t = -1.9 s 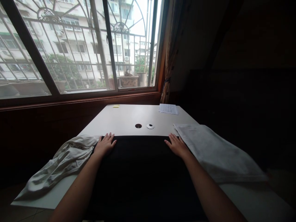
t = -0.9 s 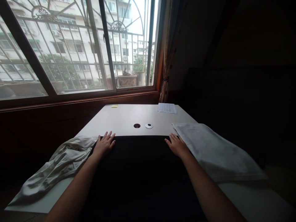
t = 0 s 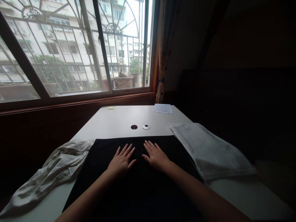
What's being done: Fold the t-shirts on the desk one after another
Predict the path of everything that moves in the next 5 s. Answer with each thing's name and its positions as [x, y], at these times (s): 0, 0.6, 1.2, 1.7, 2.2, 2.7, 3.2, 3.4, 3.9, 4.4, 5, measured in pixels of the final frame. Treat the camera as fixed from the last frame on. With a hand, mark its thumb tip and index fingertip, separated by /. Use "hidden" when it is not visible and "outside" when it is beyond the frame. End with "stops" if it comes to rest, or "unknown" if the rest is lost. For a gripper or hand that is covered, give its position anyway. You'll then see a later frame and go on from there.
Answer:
black t-shirt: [139, 178] [139, 178] [139, 178] [139, 178] [139, 178] [139, 178] [139, 178] [139, 178] [139, 178] [136, 178] [115, 173]
left hand: [136, 161]/[136, 148] [121, 153]/[121, 144] [108, 148]/[107, 140] [108, 148]/[107, 140] [112, 145]/[107, 139] [127, 148]/[125, 139] unknown
right hand: [142, 156]/[143, 145] [165, 150]/[167, 142] [156, 146]/[159, 138] [144, 146]/[147, 137] [163, 141]/[166, 135] [164, 141]/[166, 135] [165, 140]/[166, 135] [167, 150]/[165, 142] [202, 190]/[197, 181] [188, 172]/[187, 166] [97, 180]/[94, 168]

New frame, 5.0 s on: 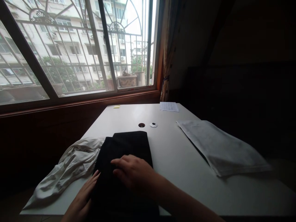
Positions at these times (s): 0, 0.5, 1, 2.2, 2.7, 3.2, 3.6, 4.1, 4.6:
black t-shirt: [127, 170] [126, 172] [164, 159] [164, 157] [163, 157] [164, 157] [166, 158] [164, 157] [157, 159]
left hand: [95, 193]/[101, 177] [101, 180]/[96, 165] unknown
right hand: [116, 175]/[111, 163] [151, 171]/[147, 150] [181, 140]/[174, 134] [184, 173]/[178, 169] [171, 175]/[168, 176] [180, 178]/[172, 175] [173, 175]/[166, 167] [169, 183]/[164, 163] [179, 192]/[169, 169]

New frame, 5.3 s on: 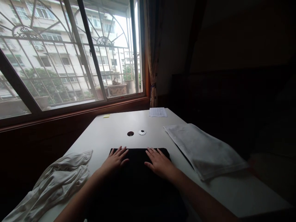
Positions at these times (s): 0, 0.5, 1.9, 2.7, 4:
black t-shirt: [138, 184] [138, 183] [132, 171] [148, 174] [151, 162]
left hand: [127, 160]/[129, 150] [114, 154]/[114, 146] [107, 151]/[100, 141] [126, 164]/[125, 150] [136, 141]/[129, 133]
right hand: [146, 162]/[147, 150] [161, 156]/[162, 147] [142, 191]/[140, 189] [170, 165]/[174, 150] [180, 172]/[174, 153]

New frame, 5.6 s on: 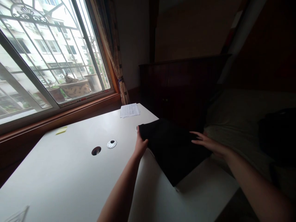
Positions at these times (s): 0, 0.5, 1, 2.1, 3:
right hand: [192, 139]/[190, 132] [186, 144]/[187, 140] [176, 179]/[173, 180] [168, 138]/[169, 130] [160, 124]/[163, 120]

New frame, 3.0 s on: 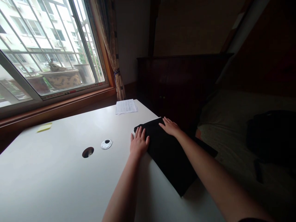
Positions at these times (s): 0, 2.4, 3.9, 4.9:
off-white short-sleeved t-shirt: hidden outside [91, 200] [98, 201]
left hand: [149, 137]/[145, 129] outside outside/[89, 218] outside
right hand: [160, 123]/[163, 118] [137, 201]/[125, 193] [142, 181]/[143, 171] [147, 173]/[143, 166]

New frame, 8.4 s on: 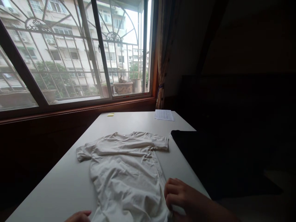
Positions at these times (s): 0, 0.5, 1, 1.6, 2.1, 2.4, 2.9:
off-white short-sleeved t-shirt: [126, 174] [127, 175] [128, 175] [128, 176] [129, 173] [130, 171] [130, 167]
right hand: [176, 214]/[173, 216] [187, 208]/[181, 205] unknown

